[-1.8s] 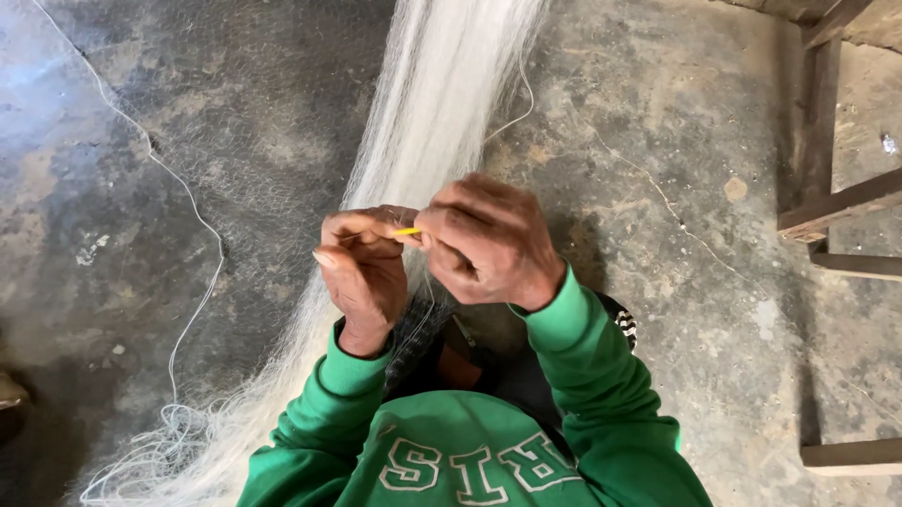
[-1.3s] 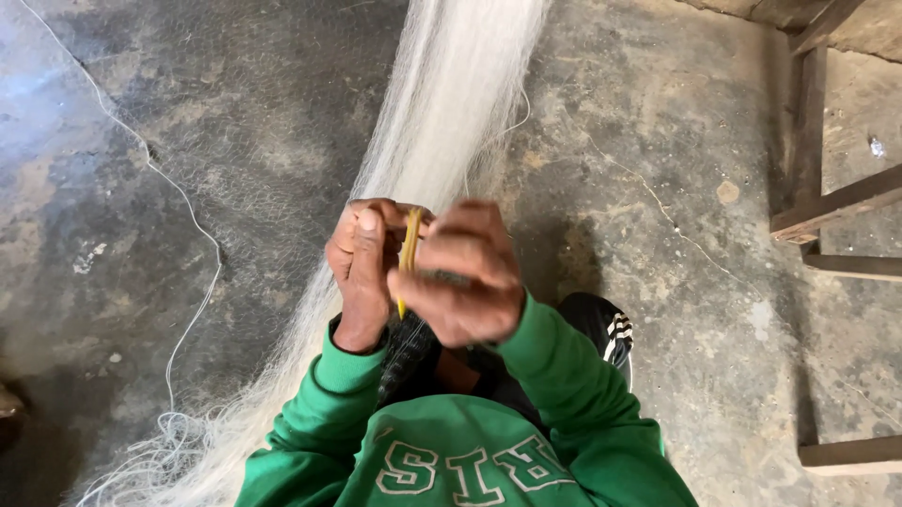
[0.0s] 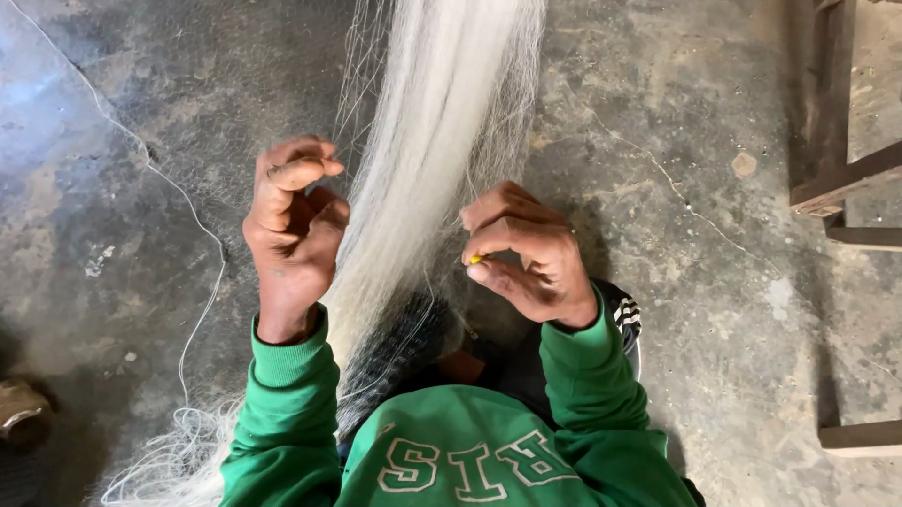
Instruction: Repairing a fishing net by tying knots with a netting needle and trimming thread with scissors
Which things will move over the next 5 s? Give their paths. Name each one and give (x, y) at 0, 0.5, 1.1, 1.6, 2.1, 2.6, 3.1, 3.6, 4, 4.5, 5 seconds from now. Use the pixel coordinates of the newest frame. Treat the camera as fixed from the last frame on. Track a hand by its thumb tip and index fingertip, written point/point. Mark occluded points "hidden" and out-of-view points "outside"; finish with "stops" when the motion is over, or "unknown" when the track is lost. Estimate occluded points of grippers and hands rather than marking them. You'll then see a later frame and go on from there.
yellow netting needle: (476, 259) (428, 270) (409, 252) (425, 253) (370, 241) (396, 235) (396, 247) (465, 246) hidden hidden hidden
white fishing net: (404, 183) (405, 185) (396, 188) (390, 188) (387, 180) (393, 185) (405, 187) (429, 188) (431, 185) (413, 180) (401, 162)
left hand: (341, 193)/(323, 173) (284, 155)/(290, 175) (275, 218)/(265, 183) (280, 255)/(247, 213) (310, 287)/(271, 250) (331, 265)/(294, 227) (370, 249)/(360, 239) (390, 236)/(380, 232) (403, 229)/(380, 240) (343, 205)/(359, 226) (339, 207)/(379, 232)
right hand: (466, 270)/(463, 263) (425, 280)/(418, 277) (404, 261)/(406, 258) (420, 253)/(415, 245) (374, 241)/(352, 201) (401, 247)/(389, 216) (399, 254)/(386, 244) (492, 254)/(480, 242) (416, 387)/(409, 357) (430, 230)/(389, 213) (378, 212)/(347, 188)

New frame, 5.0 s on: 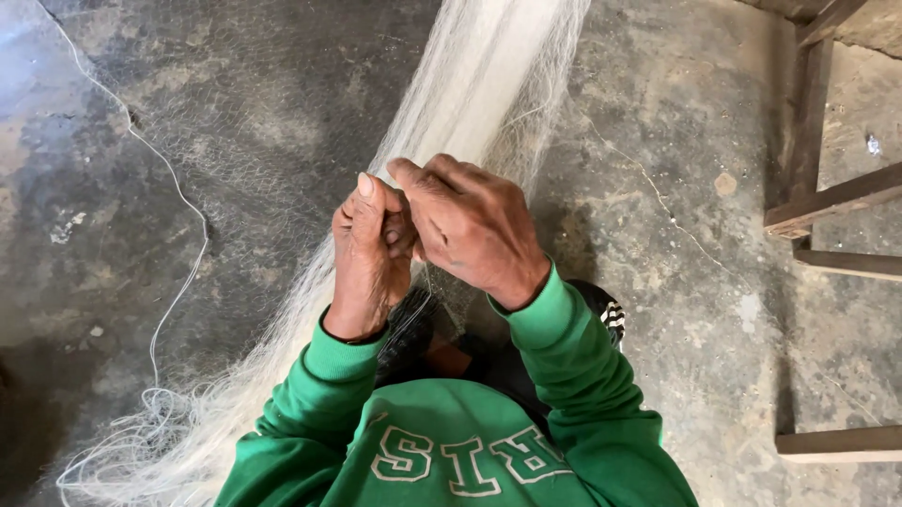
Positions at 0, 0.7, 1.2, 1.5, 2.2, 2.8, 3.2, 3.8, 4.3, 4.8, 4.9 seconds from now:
yellow netting needle: hidden (491, 26) (388, 2) (404, 88) (426, 206) (405, 266) (425, 321) (570, 297) (460, 183) (415, 167) (420, 177)
white fishing net: (434, 146) (434, 179) (417, 182) (430, 175) (414, 169) (424, 166) (427, 176) (435, 171) (429, 137) (429, 125) (429, 125)
left hand: (368, 186)/(403, 216) (415, 216)/(382, 231) (396, 217)/(374, 220) (389, 202)/(387, 234) (359, 218)/(377, 241) (391, 201)/(386, 221) (378, 204)/(367, 203) (366, 211)/(348, 212) (343, 221)/(332, 203) (348, 227)/(334, 212) (348, 224)/(335, 212)
right hand: (409, 194)/(384, 166) (503, 50)/(493, 59) (397, 46)/(406, 74) (270, 368)/(266, 355) (421, 199)/(417, 200) (393, 284)/(388, 291) (412, 349)/(412, 357) (590, 325)/(589, 309) (443, 167)/(440, 152) (427, 162)/(421, 170) (423, 177)/(420, 175)

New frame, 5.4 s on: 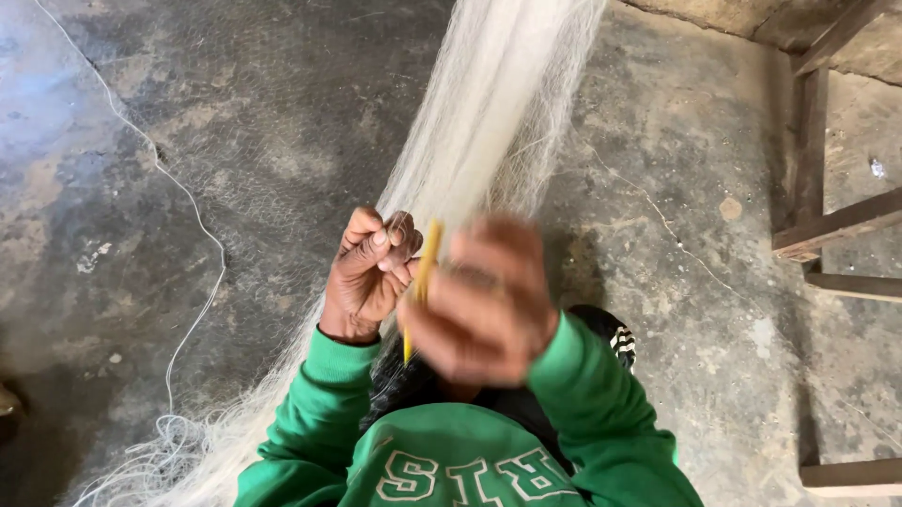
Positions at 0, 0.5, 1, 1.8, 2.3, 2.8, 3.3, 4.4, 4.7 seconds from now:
yellow netting needle: (421, 286) (459, 307) (384, 314) (449, 218) (424, 210) (410, 267) (480, 264) (453, 233) (415, 236)
white fishing net: (444, 176) (443, 185) (461, 188) (426, 187) (428, 181) (430, 183) (433, 192) (419, 186) (417, 187)
left hand: (389, 243)/(380, 231) (375, 236)/(359, 220) (412, 236)/(390, 226) (376, 235)/(382, 226) (390, 250)/(385, 231) (396, 211)/(414, 228) (339, 217)/(358, 215) (365, 253)/(413, 242) (356, 224)/(422, 242)
right hand: (416, 286)/(398, 307) (459, 301)/(450, 299) (390, 322)/(363, 302) (453, 224)/(441, 231) (428, 212)/(431, 216) (421, 256)/(411, 253) (463, 269)/(460, 246) (446, 224)/(433, 219) (424, 236)/(420, 237)

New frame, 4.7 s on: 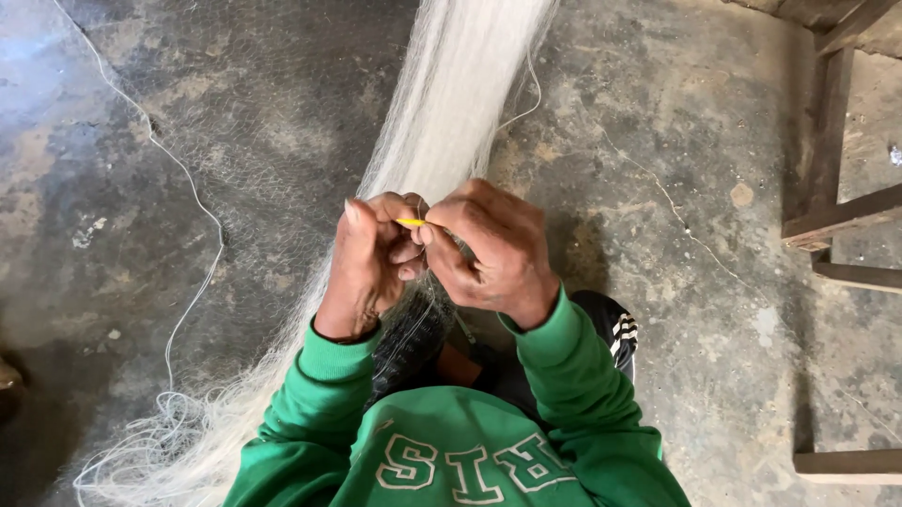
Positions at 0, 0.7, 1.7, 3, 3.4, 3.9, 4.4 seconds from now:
yellow netting needle: (417, 223) (605, 428) (423, 181) (433, 182) (417, 226) (397, 279) (340, 237)
white fishing net: (420, 169) (419, 155) (424, 146) (429, 139) (425, 162) (415, 171) (421, 171)
left hand: (354, 208)/(423, 227) (433, 186)/(399, 197) (389, 160)/(432, 222) (383, 160)/(430, 223) (369, 193)/(366, 197) (266, 287)/(326, 241) (315, 226)/(336, 227)
right hand: (426, 223)/(422, 224) (642, 463)/(595, 444) (432, 185)/(421, 184) (436, 183)/(417, 169) (435, 488)/(415, 494) (430, 287)/(430, 271) (405, 266)/(410, 245)

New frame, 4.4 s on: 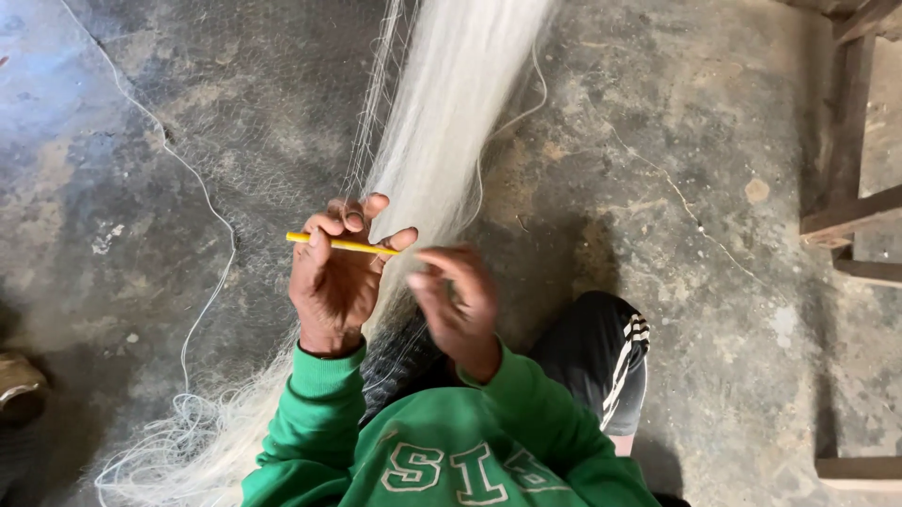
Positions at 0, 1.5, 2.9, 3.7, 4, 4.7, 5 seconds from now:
yellow netting needle: (345, 244) (343, 252) (363, 246) stops
blue-handled scissors: hidden (483, 316) (440, 264) (437, 258) (444, 260) (430, 263) (429, 259)
right hand: (411, 271)/(415, 250) (482, 328)/(485, 323) (460, 313)/(434, 283) (455, 306)/(438, 272) (465, 310)/(441, 278) (464, 296)/(423, 282) (462, 294)/(424, 281)

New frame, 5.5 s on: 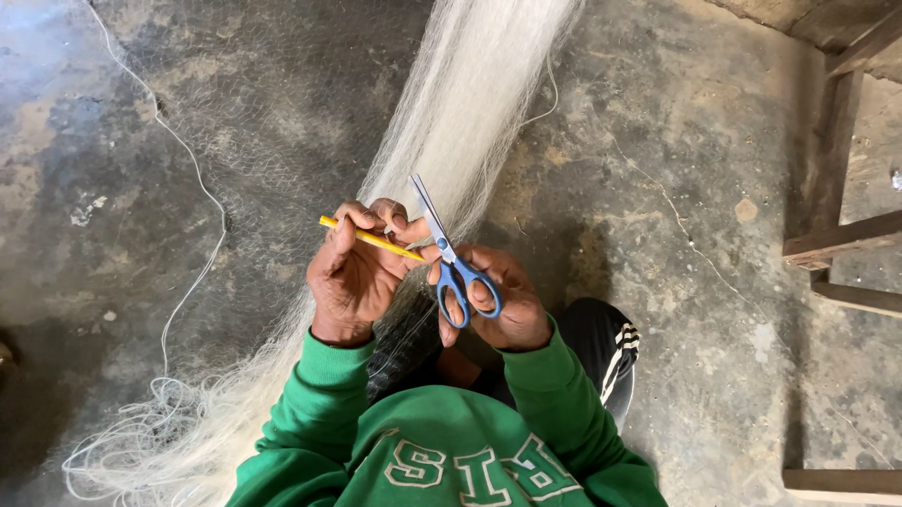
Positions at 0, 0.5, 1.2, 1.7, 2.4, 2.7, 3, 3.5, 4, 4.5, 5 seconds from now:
yellow netting needle: (372, 239) (371, 238) (409, 239) (686, 320) (733, 316) (624, 329) (559, 389) (535, 375) (520, 366) stops
blue-handled scissors: (448, 255) (462, 258) (510, 289) (485, 313) (490, 320) stops
white fishing net: (434, 166) (434, 165) (446, 184) (399, 249) (386, 282) (368, 295) (371, 293) (394, 271) (428, 232) (421, 255) (397, 262)
left hand: (345, 220)/(369, 226) (346, 220)/(369, 225) (389, 221)/(415, 229) (717, 328)/(731, 320) (765, 332)/(792, 301) (658, 330)/(683, 321) (571, 401)/(568, 400) (534, 383)/(539, 367) (482, 385)/(500, 390) (397, 260)/(379, 239) (371, 296)/(362, 269)
right hand: (471, 289)/(435, 274) (487, 309)/(445, 283) (504, 304)/(516, 286) (489, 308)/(497, 292) (639, 317)/(641, 278) (665, 302)/(652, 291) (677, 304)/(658, 305) (690, 355)/(671, 356) (786, 416)/(763, 409) (756, 419)/(756, 409) (765, 405)/(769, 415)

